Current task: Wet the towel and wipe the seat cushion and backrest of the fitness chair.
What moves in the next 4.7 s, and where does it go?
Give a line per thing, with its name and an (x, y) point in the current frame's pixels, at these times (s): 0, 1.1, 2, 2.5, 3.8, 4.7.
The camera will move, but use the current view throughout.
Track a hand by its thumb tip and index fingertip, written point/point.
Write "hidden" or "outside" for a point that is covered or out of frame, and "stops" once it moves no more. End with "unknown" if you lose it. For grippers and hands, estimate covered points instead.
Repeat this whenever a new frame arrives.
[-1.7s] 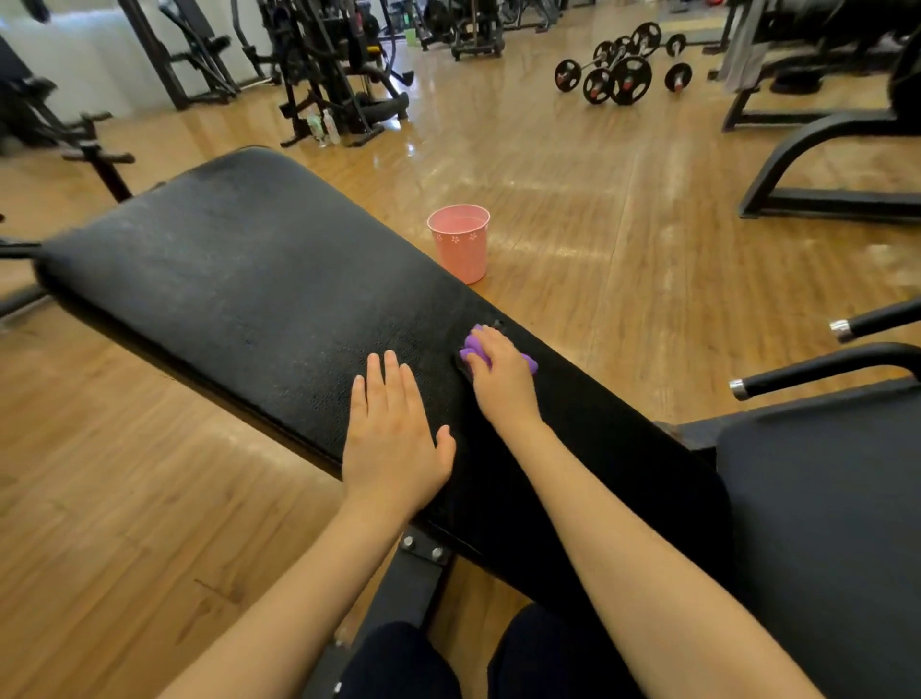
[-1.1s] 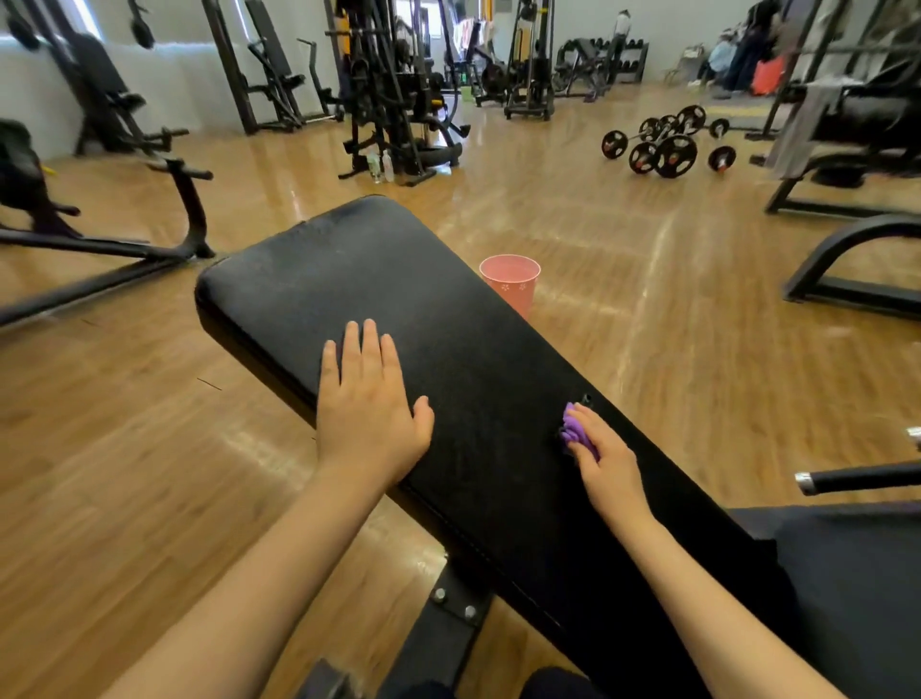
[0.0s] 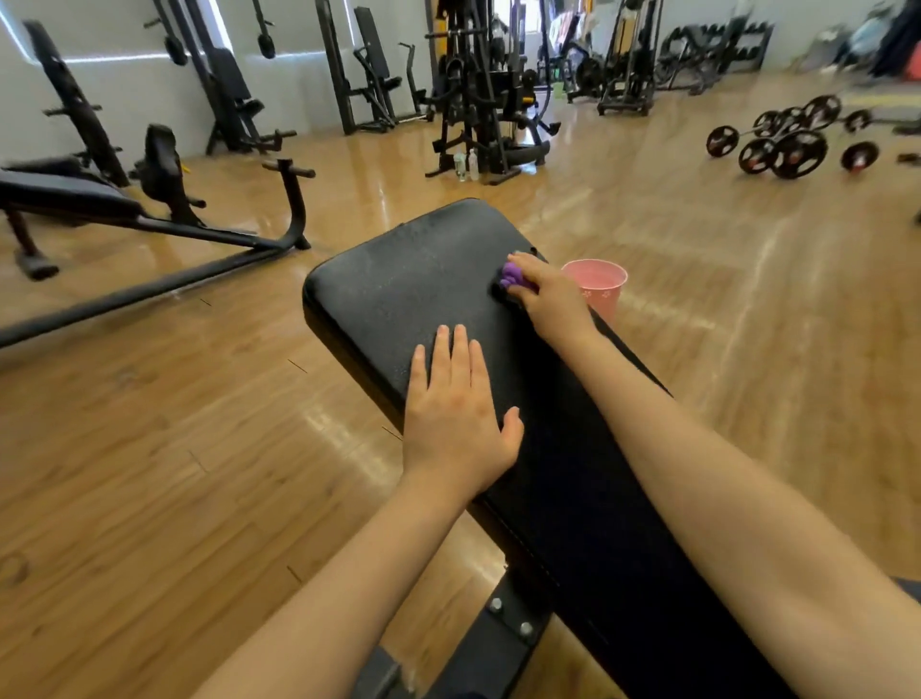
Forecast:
purple towel: (514, 278) (558, 312) (484, 211) (556, 277) (639, 344) (800, 517)
left hand: (513, 403)/(466, 338) (508, 405)/(460, 352) (521, 393)/(476, 316) (511, 406)/(462, 350) (520, 398)/(471, 328) (606, 526)/(561, 468)
right hand: (508, 287)/(506, 261) (551, 323)/(544, 306) (482, 219)/(472, 212) (552, 290)/(541, 267) (621, 358)/(617, 339) (792, 541)/(776, 511)

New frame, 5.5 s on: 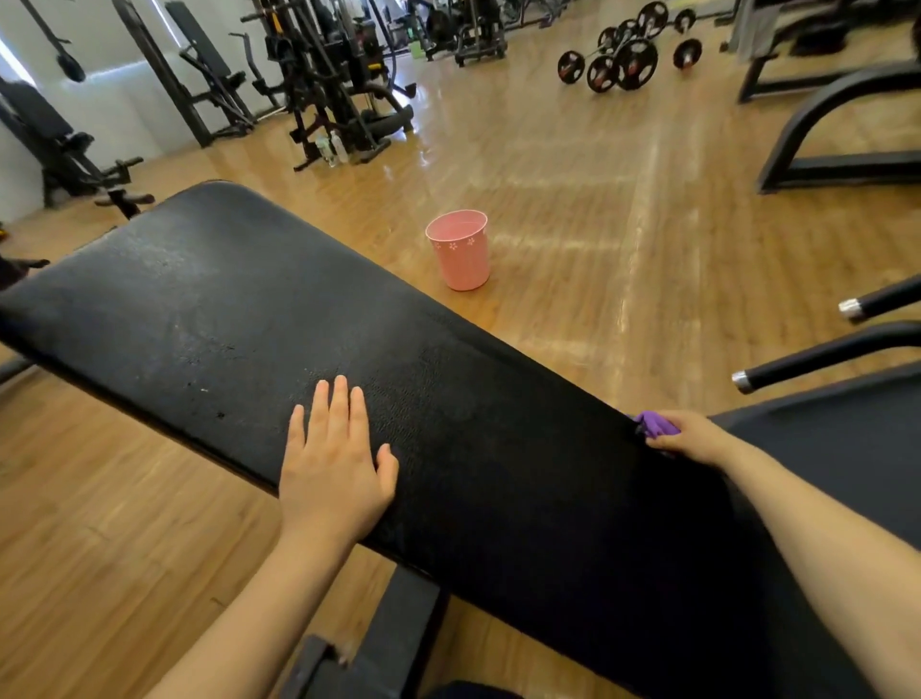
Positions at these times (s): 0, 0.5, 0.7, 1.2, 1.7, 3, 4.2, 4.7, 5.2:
purple towel: (658, 425) (652, 426) (718, 464) (740, 517) (746, 607) (596, 639) (528, 610) (422, 533) (433, 550)
left hand: (381, 446)/(344, 407) (379, 448)/(343, 405) (380, 448)/(344, 404) (382, 446)/(344, 401) (375, 451)/(348, 406) (476, 595)/(454, 524) (437, 577)/(447, 504) (352, 550)/(356, 481) (343, 553)/(333, 479)
right hand: (651, 445)/(640, 428) (649, 446)/(639, 431) (714, 489)/(702, 470) (727, 528)/(723, 517) (731, 617)/(725, 603) (583, 694)/(584, 619) (493, 643)/(513, 557) (406, 581)/(405, 510) (418, 585)/(411, 521)

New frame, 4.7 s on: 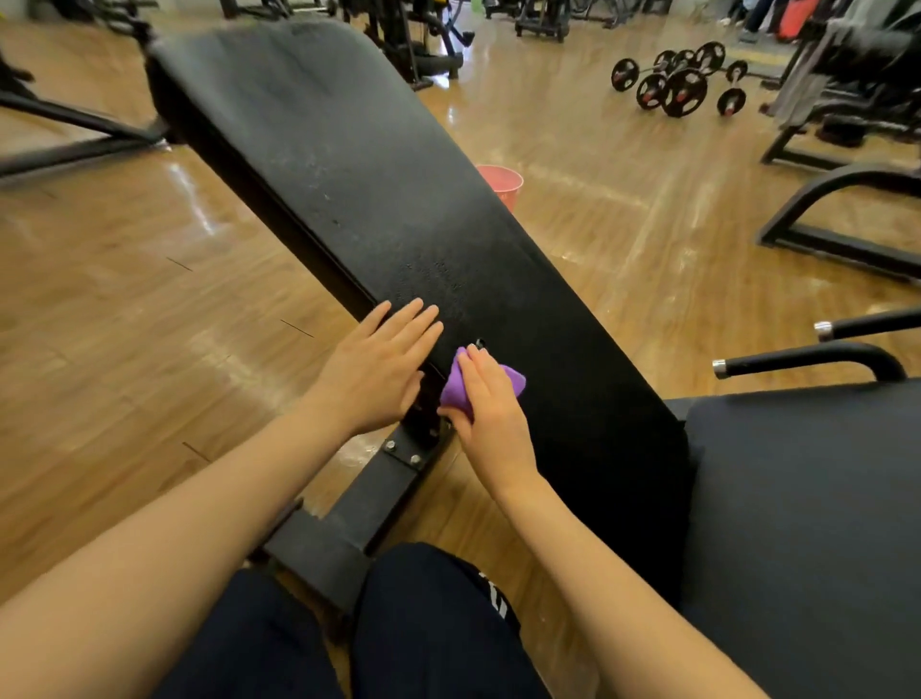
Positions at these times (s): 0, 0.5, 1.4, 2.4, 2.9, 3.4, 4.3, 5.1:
purple towel: (473, 380) (481, 394) (420, 333) (415, 324) (445, 301) (413, 272) (329, 181) (251, 163)
left hand: (412, 378)/(431, 322) (402, 379)/(409, 316) (328, 303)/(355, 239) (288, 279)/(294, 191) (298, 279)/(296, 195) (302, 319)/(303, 244) (374, 292)/(281, 215) (416, 334)/(328, 301)
right hand: (448, 415)/(465, 358) (458, 421)/(470, 366) (403, 363)/(406, 307) (404, 342)/(406, 290) (427, 308)/(426, 274) (393, 288)/(394, 246) (316, 215)/(301, 166) (266, 225)/(234, 198)

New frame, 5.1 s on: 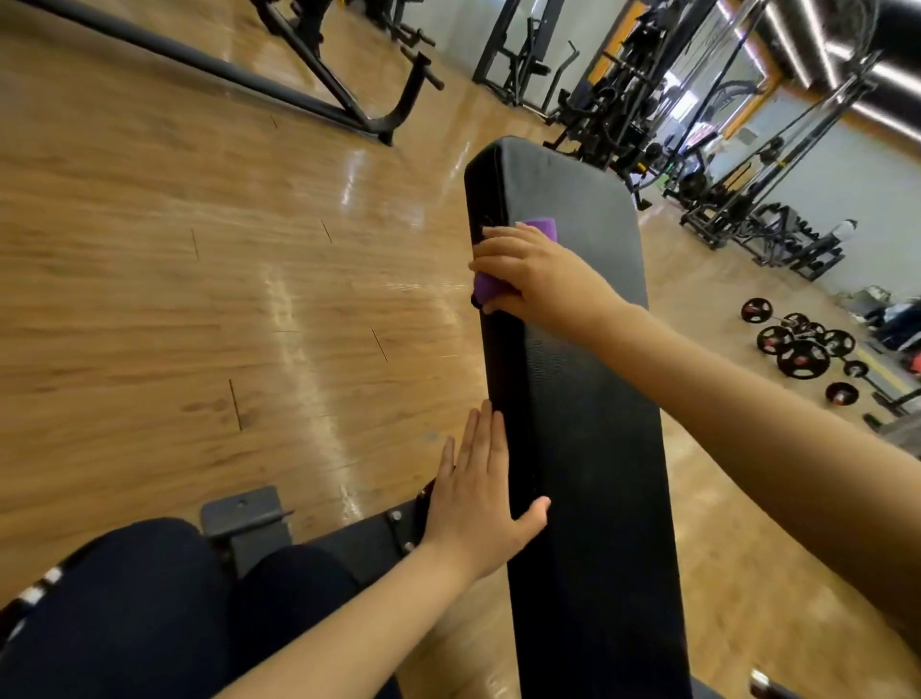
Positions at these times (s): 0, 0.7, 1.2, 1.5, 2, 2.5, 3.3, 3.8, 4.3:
purple towel: (514, 259) (517, 283) (513, 221) (511, 218) (512, 259) (532, 232) (586, 218) (580, 286) (576, 376)
left hand: (549, 490)/(491, 404) (534, 443)/(487, 353) (540, 429)/(486, 324) (544, 433)/(490, 328) (542, 400)/(491, 306) (544, 367)/(492, 275) (534, 253)/(512, 174) (534, 248)/(513, 169) (545, 313)/(528, 235)
right hand: (486, 310)/(477, 272) (488, 334)/(479, 312) (474, 261)/(465, 232) (478, 253)/(466, 220) (493, 293)/(477, 256) (520, 243)/(517, 198) (565, 222)/(576, 186) (558, 295)/(569, 252) (552, 386)/(564, 341)

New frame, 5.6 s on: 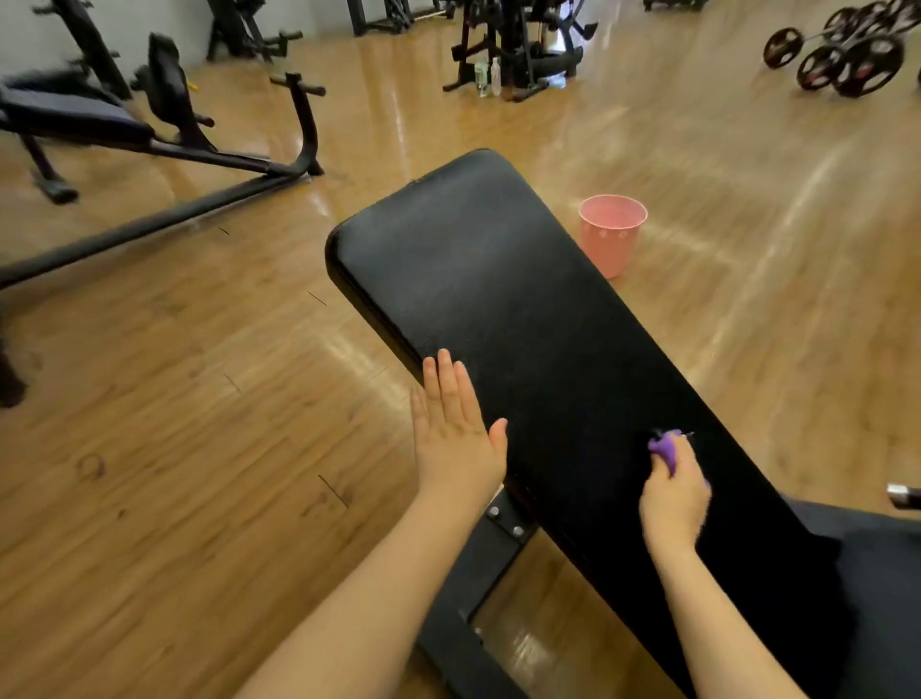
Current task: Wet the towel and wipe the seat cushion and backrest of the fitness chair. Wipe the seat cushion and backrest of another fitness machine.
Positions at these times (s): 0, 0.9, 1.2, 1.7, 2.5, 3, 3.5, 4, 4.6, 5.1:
purple towel: (663, 450) outside outside outside outside outside outside outside outside outside
left hand: (500, 408)/(442, 359) outside outside outside outside outside outside outside outside outside
right hand: (662, 457)/(650, 447) outside outside outside outside outside outside outside outside outside

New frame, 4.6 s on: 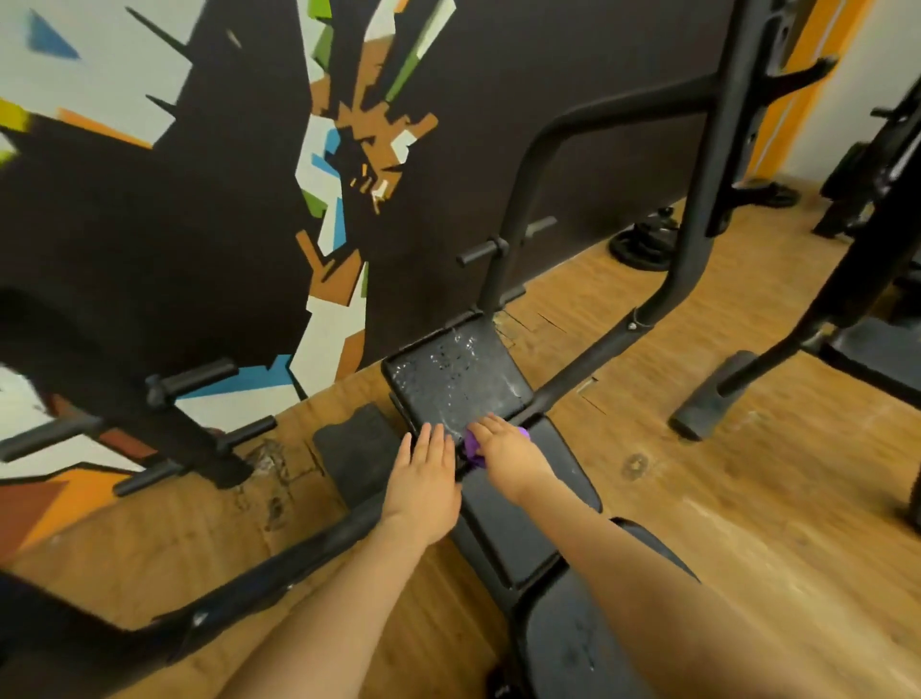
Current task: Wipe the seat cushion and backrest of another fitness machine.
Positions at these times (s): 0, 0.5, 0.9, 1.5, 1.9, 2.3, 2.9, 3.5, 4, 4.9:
purple towel: (488, 441) (467, 358) (408, 338) (406, 337) (465, 317) (428, 329) (418, 335) (423, 332) (423, 340) (471, 319)
left hand: (460, 468)/(446, 418) (433, 395)/(406, 358) (421, 388)/(393, 346) (410, 390)/(375, 350) (411, 392)/(387, 343) (410, 395)/(380, 344) (409, 390)/(364, 345) (412, 391)/(378, 342) (410, 391)/(386, 342) (414, 389)/(387, 342)
right hand: (482, 448)/(466, 409) (469, 364)/(453, 334) (399, 346)/(389, 336) (386, 352)/(390, 348) (459, 318)/(462, 321) (420, 335)/(419, 338) (413, 337)/(410, 340) (416, 340)/(406, 335) (405, 358)/(400, 342) (459, 336)/(453, 310)

